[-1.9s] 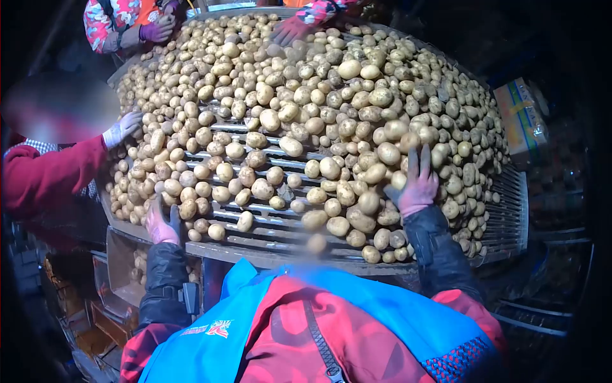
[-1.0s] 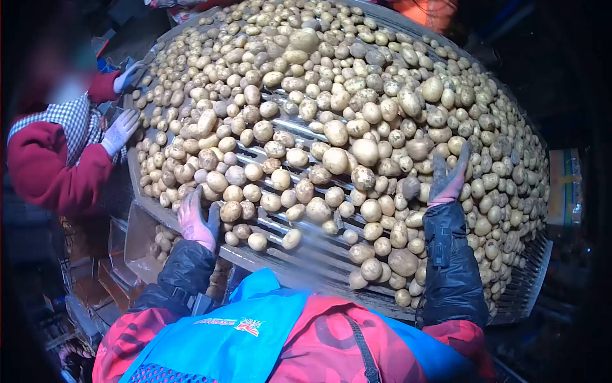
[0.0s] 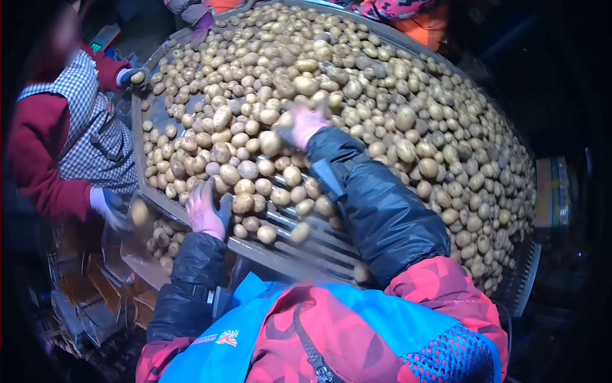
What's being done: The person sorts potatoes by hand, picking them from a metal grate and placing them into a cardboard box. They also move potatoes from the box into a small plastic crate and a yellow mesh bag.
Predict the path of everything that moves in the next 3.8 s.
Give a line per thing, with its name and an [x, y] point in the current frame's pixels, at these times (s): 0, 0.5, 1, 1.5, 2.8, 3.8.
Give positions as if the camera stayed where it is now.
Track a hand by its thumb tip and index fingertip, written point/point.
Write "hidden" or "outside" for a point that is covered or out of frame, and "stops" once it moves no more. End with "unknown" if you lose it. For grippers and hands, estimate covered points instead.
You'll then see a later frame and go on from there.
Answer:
left hand: [228, 198]/[211, 179] [226, 193]/[208, 176] [227, 195]/[209, 178] [225, 193]/[205, 176] [223, 197]/[203, 179] [208, 178]/[195, 156]
right hand: [274, 129]/[288, 105] [343, 258]/[352, 223] [365, 245]/[382, 202] [299, 196]/[302, 161] [286, 74]/[286, 56] [289, 107]/[296, 104]

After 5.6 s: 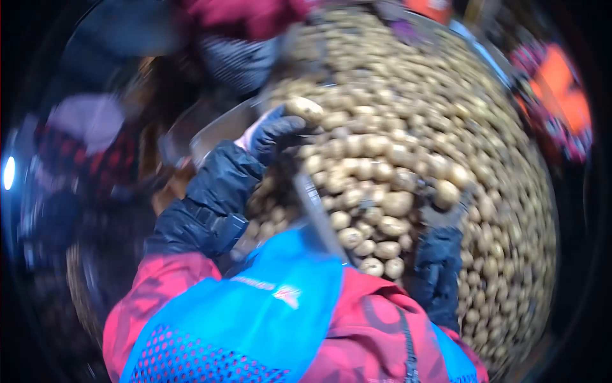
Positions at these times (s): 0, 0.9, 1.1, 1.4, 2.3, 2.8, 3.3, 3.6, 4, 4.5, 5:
handful of three large potatoes: [447, 187] [398, 218] [365, 231] [354, 245] [266, 223] [170, 202] [120, 182] [120, 182] hidden hidden hidden
large oblong potato: [397, 203] [397, 203] [397, 203] [397, 203] [421, 219] [358, 232] [271, 210] [189, 197] hidden hidden hidden
left hand: [299, 124]/[312, 111] [202, 210]/[207, 189] [342, 215]/[355, 191] [334, 201]/[372, 208] [242, 196]/[286, 188] [154, 201]/[171, 182] [208, 182]/[226, 173] [170, 188]/[185, 178] [194, 139]/[209, 131] [404, 173]/[413, 153] [418, 97]/[416, 90]
right hand: [441, 188]/[452, 172] [439, 194]/[395, 182] [359, 228]/[355, 201] [366, 260]/[384, 228] [418, 227]/[428, 199] [381, 225]/[373, 208] [285, 203]/[288, 193] [276, 220]/[277, 189] [382, 240]/[400, 220] [400, 236]/[426, 209] [418, 157]/[424, 134]

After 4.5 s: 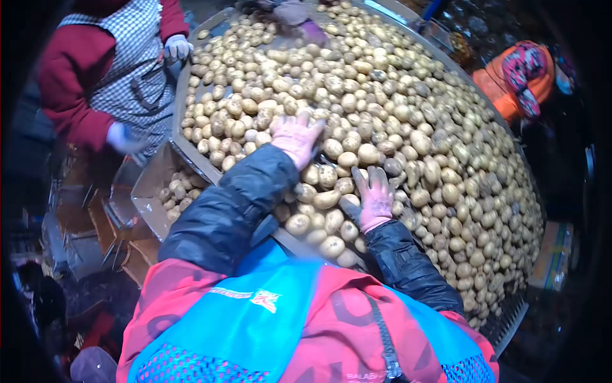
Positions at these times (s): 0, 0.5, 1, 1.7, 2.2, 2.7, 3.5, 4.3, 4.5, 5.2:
handful of large pale potatoes: hidden [309, 74] [239, 174] [242, 183] [243, 190] [274, 181] [263, 175] [213, 246] [199, 266] [93, 232]
large round potato: hidden hidden hidden hidden hidden hidden [379, 104] [214, 222] hidden hidden
left hand: [319, 145]/[321, 124] [310, 73]/[307, 68] [218, 154]/[243, 149] [230, 160]/[253, 152] [232, 156]/[270, 154] [267, 157]/[298, 170] [235, 157]/[276, 151] [177, 233]/[213, 219] [186, 248]/[201, 228] [95, 239]/[99, 232]
right hand: [342, 202]/[356, 168] [332, 125]/[329, 103] [355, 109]/[366, 79] [371, 98]/[386, 78] [310, 111]/[317, 100] [390, 84]/[390, 61] [371, 103]/[378, 89] [213, 195]/[203, 202] [181, 270]/[170, 247] [226, 210]/[223, 203]

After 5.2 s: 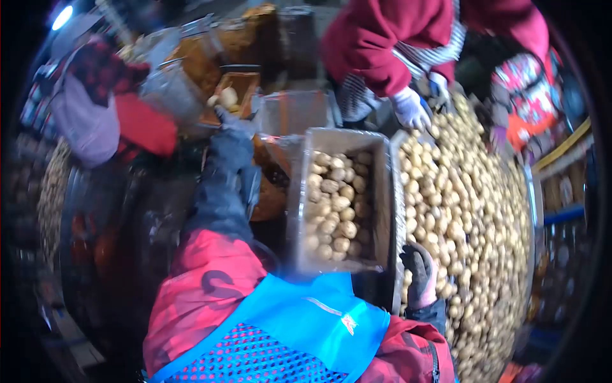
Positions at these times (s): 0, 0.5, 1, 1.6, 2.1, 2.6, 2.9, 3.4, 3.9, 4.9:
handful of small potatoes: hidden hidden hidden hidden hidden hidden [436, 306] [424, 305] [418, 310] [382, 300]
left hand: [224, 105]/[229, 104] [421, 275]/[441, 257] [453, 236]/[467, 223] [468, 261]/[472, 261] [474, 260]/[475, 259] [451, 294]/[446, 298] [451, 284]/[445, 301] [437, 295]/[436, 306] [432, 299]/[432, 308] [394, 287]/[399, 290]
right hand: [414, 255]/[409, 244] [427, 324]/[441, 317] [418, 301]/[435, 286] [463, 290]/[463, 286] [469, 297]/[470, 295] [474, 295]/[471, 292] [456, 300]/[462, 292] [473, 281]/[486, 278] [461, 325]/[461, 317] [414, 250]/[418, 248]

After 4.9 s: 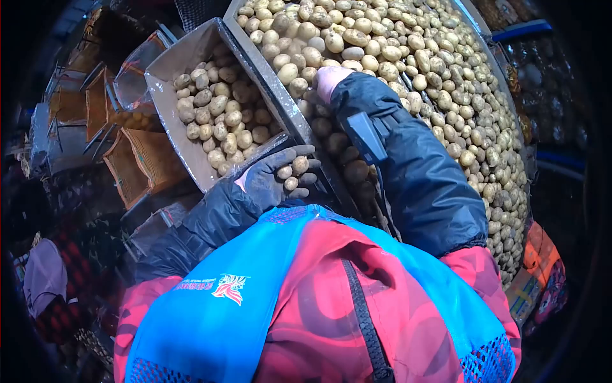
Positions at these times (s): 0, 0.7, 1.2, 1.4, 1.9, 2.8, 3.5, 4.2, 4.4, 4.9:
handful of small potatoes: [293, 172] [284, 163] [297, 185] [296, 183] [288, 178] [287, 168] [116, 76] hidden hidden hidden
round pinkish potato: hidden hidden hidden hidden hidden hidden hidden [303, 169] [290, 169] [291, 182]
left hand: [292, 149]/[311, 149] [263, 138]/[296, 142] [290, 153]/[316, 162] [291, 155]/[320, 161] [280, 151]/[310, 155] [273, 144]/[297, 144] [97, 78]/[115, 67] [142, 233]/[140, 220] [138, 227]/[141, 211] [278, 157]/[310, 158]
right hand: [310, 96]/[319, 92] [306, 99]/[296, 94] [343, 174]/[345, 149] [360, 176]/[349, 154] [399, 118]/[403, 106] [355, 134]/[346, 122] [366, 148]/[360, 132] [308, 140]/[292, 146] [312, 137]/[283, 144] [393, 192]/[401, 177]

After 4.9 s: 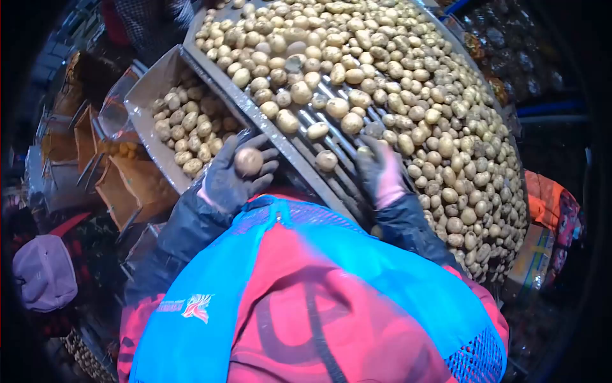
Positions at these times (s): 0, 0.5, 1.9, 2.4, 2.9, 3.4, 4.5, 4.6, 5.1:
round pinkish potato: [249, 161] [260, 139] hidden hidden hidden hidden hidden hidden hidden
handful of small round potatoes: hidden hidden hidden hidden [329, 55] [310, 148] [344, 160] stops
left hand: [232, 139]/[263, 137] [245, 119]/[279, 127] [346, 131]/[356, 112] [342, 87]/[341, 83] [334, 55]/[336, 51] [308, 130]/[328, 139] [348, 128]/[367, 152] [347, 127]/[367, 150] [350, 133]/[368, 152]
right hand: [354, 155]/[359, 140] [313, 117]/[325, 86] [420, 147]/[423, 146] [404, 167]/[410, 161] [407, 118]/[408, 115] [406, 127]/[408, 121] [407, 109]/[401, 107] [408, 112]/[405, 108] [361, 170]/[370, 164]

